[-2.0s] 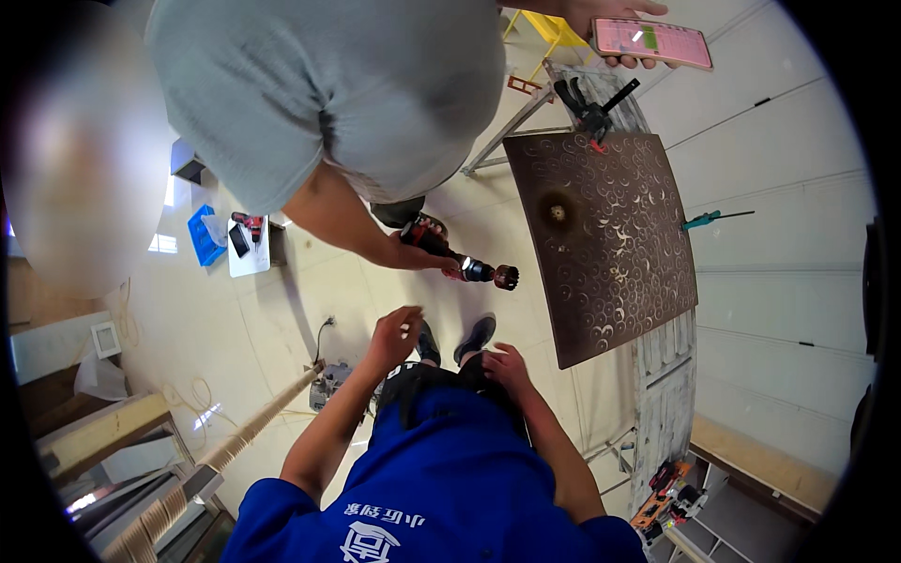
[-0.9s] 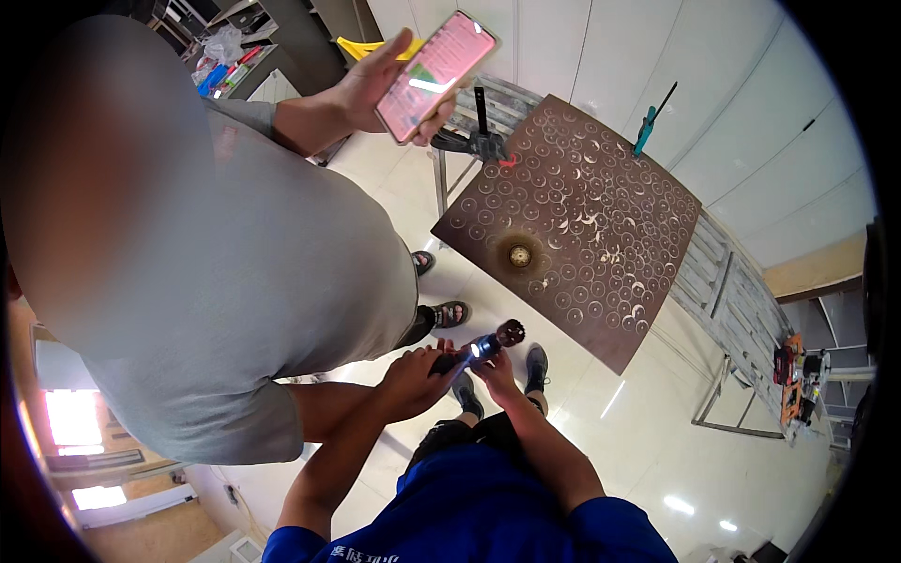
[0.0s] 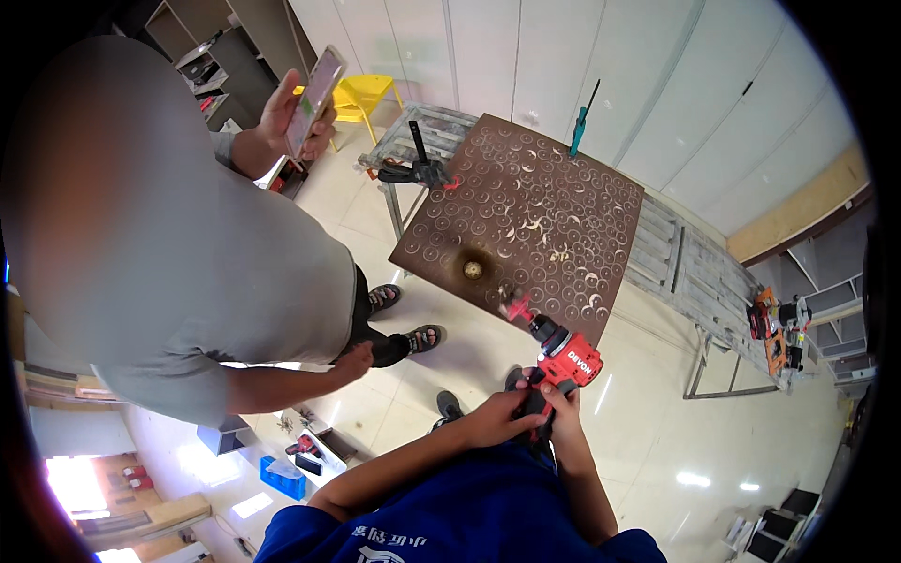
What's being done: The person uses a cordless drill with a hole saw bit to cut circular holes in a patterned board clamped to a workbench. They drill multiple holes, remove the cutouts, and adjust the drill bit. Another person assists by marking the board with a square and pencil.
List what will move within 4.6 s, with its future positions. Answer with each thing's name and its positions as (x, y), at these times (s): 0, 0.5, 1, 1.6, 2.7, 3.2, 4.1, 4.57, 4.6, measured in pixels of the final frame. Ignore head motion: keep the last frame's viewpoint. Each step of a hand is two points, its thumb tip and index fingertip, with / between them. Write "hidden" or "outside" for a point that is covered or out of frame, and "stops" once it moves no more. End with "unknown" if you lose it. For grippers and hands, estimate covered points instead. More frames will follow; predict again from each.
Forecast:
red cordless drill with hole saw: (563, 363) (565, 332) (586, 341) (528, 395) hidden hidden (456, 299) (457, 287) (456, 287)
left hand: (536, 420)/(538, 401) (399, 338)/(396, 332) (435, 327)/(436, 315) (389, 296)/(387, 290) (401, 230)/(409, 243) (397, 230)/(400, 231) (362, 227)/(372, 205) (324, 212)/(336, 195) (326, 213)/(337, 195)
right hand: (545, 384)/(543, 361) (553, 358)/(551, 345) (545, 349)/(560, 325) (535, 413)/(517, 395) (482, 345)/(469, 335) (475, 338)/(462, 326) (448, 316)/(442, 302) (450, 305)/(448, 291) (449, 304)/(447, 290)

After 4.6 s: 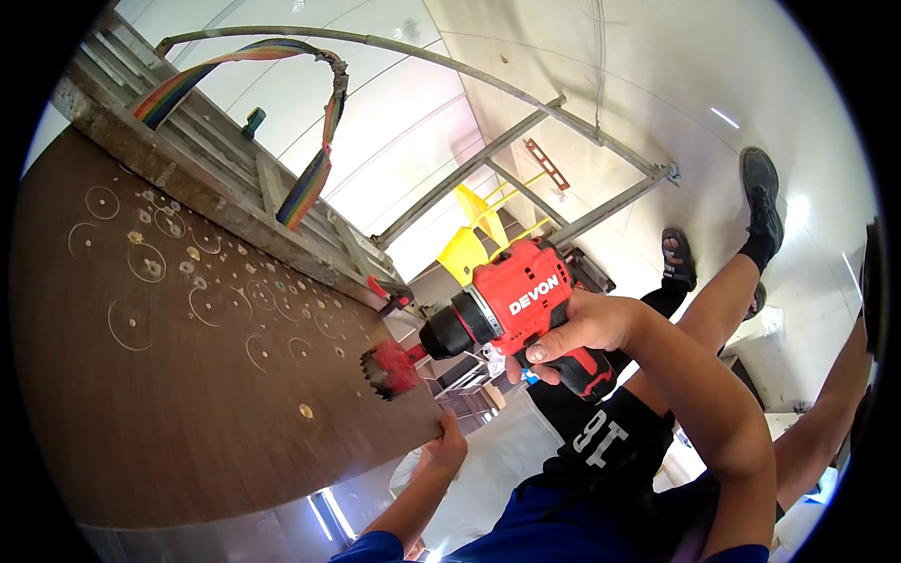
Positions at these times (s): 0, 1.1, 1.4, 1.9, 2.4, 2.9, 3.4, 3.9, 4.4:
red cordless drill with hole saw: (517, 301) (482, 317) (496, 303) (494, 300) (492, 297) (489, 293) (485, 305) stops
left hand: (448, 414)/(430, 398) (455, 417)/(434, 394) (458, 414)/(435, 379) (478, 357)/(496, 338) (453, 357)/(474, 341) (418, 373)/(434, 363) (410, 389)/(431, 388) stops
right hand: (531, 362)/(501, 350) (498, 370)/(478, 367) (517, 357)/(494, 352) (574, 329)/(564, 332) (585, 321)/(575, 325) (512, 347)/(483, 345) (511, 368)/(480, 363) (500, 369)/(495, 363) (500, 370)/(489, 362)

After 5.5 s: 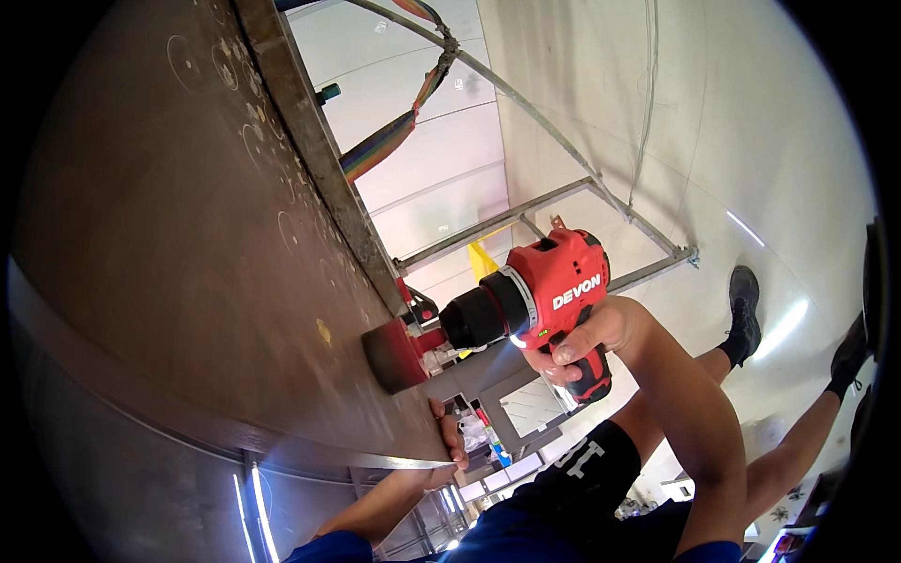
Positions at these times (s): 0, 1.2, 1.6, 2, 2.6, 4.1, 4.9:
right hand: (568, 367)/(533, 360) (561, 371)/(536, 369) (559, 369)/(533, 364) (560, 370)/(535, 365) (561, 368)/(543, 365) (565, 378)/(551, 376) (564, 361)/(531, 359)

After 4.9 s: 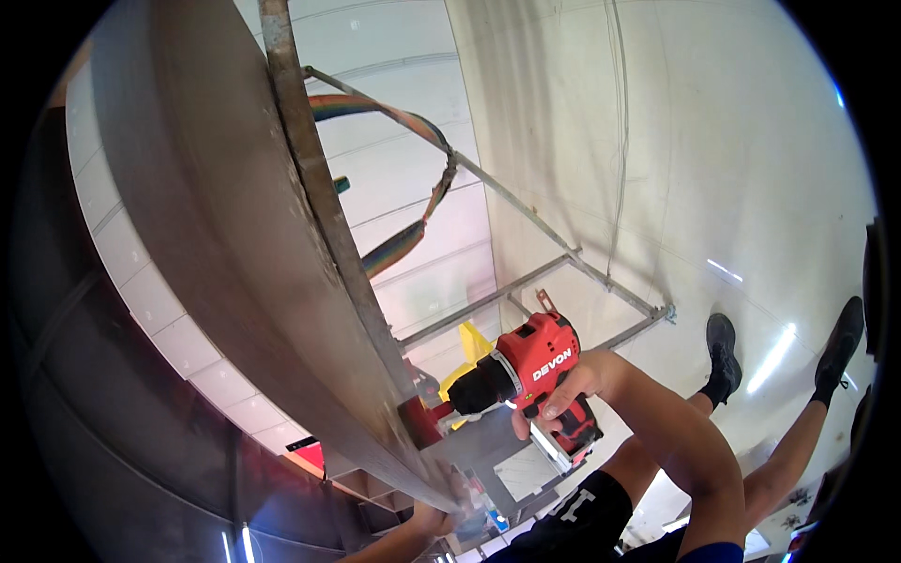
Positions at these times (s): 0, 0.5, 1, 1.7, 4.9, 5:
red cordless drill with hole saw: (535, 366) (536, 365) (527, 375) (518, 384) (633, 451) (626, 453)
left hand: (431, 476)/(449, 469) (420, 476)/(445, 469) (422, 486)/(449, 473) (481, 534)/(496, 512) (367, 408)/(323, 362) (371, 432)/(327, 389)
right hand: (551, 419)/(524, 420) (554, 423)/(536, 422) (530, 435)/(502, 432) (523, 428)/(486, 418) (598, 393)/(607, 361) (597, 397)/(602, 360)

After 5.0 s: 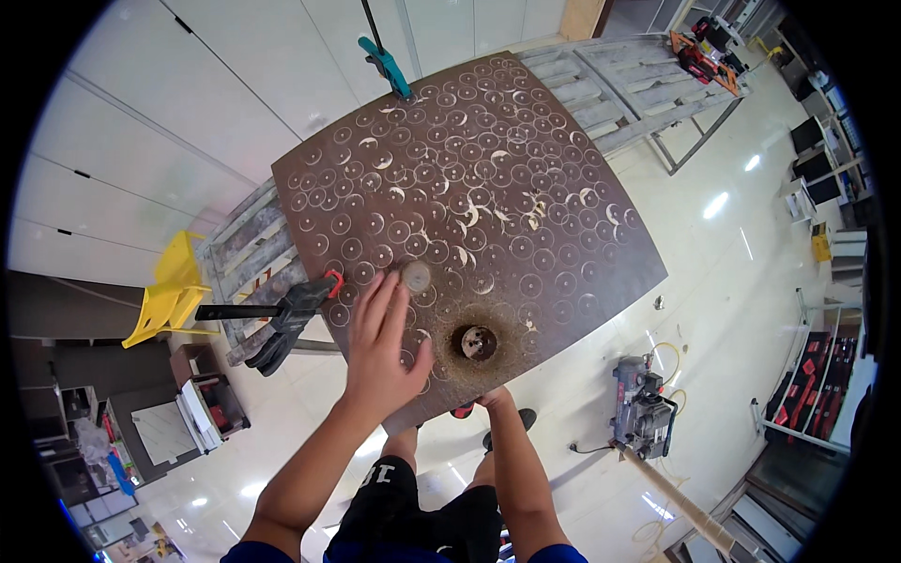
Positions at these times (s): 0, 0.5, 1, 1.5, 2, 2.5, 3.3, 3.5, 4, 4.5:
red cordless drill with hole saw: (463, 410) (454, 412) (449, 412) hidden hidden hidden (461, 406) (458, 403) (447, 396) (550, 416)
left hand: (423, 342)/(406, 285) (381, 405)/(369, 377) (365, 393)/(377, 379) (365, 392)/(371, 377) (365, 394)/(375, 380) (362, 396)/(373, 381) (358, 392)/(369, 378) (357, 390)/(368, 376) (352, 386)/(365, 376) (352, 378)/(368, 369)
right hand: (459, 372)/(451, 355) (451, 371)/(450, 351) (451, 367)/(449, 347) (460, 360)/(458, 338) (453, 366)/(458, 341) (458, 368)/(462, 346) (451, 370)/(456, 348) (448, 367)/(453, 342) (454, 365)/(460, 362) (538, 417)/(541, 413)

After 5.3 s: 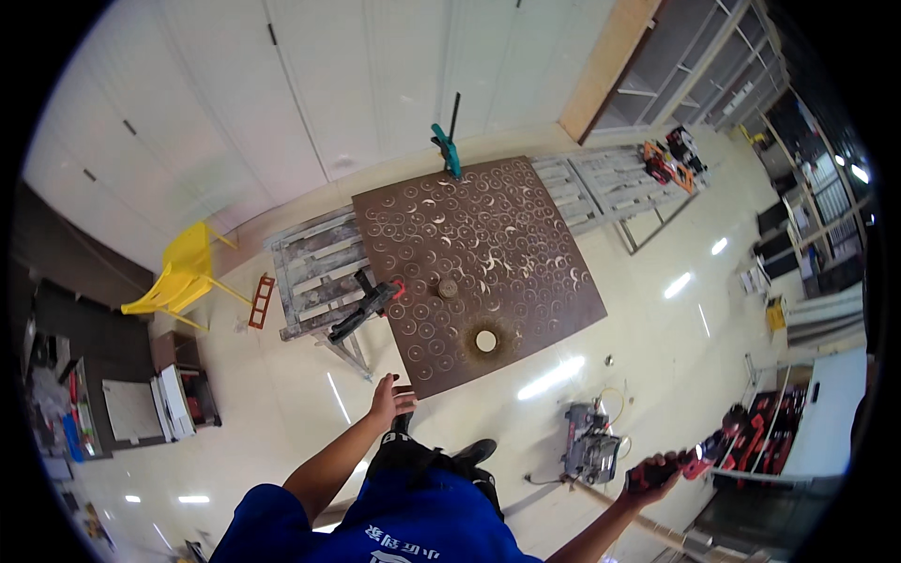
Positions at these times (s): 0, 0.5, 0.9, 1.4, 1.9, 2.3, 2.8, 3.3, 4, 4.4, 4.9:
red cordless drill with hole saw: (693, 462) (640, 456) (657, 394) (656, 380) (649, 377) (639, 372) (635, 380) (634, 385) (633, 389) (632, 386) (624, 398)
round wooden cutout disc: (448, 287) (448, 287) (448, 287) (442, 287) (473, 252) (459, 256) (453, 268) (482, 256) hidden hidden hidden
left hand: (389, 374)/(399, 377) (361, 400)/(361, 405) (401, 425)/(404, 422) (439, 301)/(434, 273) (474, 265)/(459, 241) (457, 274)/(460, 242) (456, 283)/(452, 251) (485, 268)/(480, 235) (479, 258)/(474, 232) (491, 287)/(491, 269) (468, 227)/(494, 224)
right hand: (680, 470)/(683, 452) (632, 464)/(628, 430) (638, 403)/(639, 384) (639, 395)/(642, 375) (632, 392)/(634, 374) (623, 389)/(622, 372) (619, 395)/(622, 377) (618, 400)/(619, 383) (618, 402)/(620, 387) (617, 400)/(620, 382) (609, 410)/(616, 395)

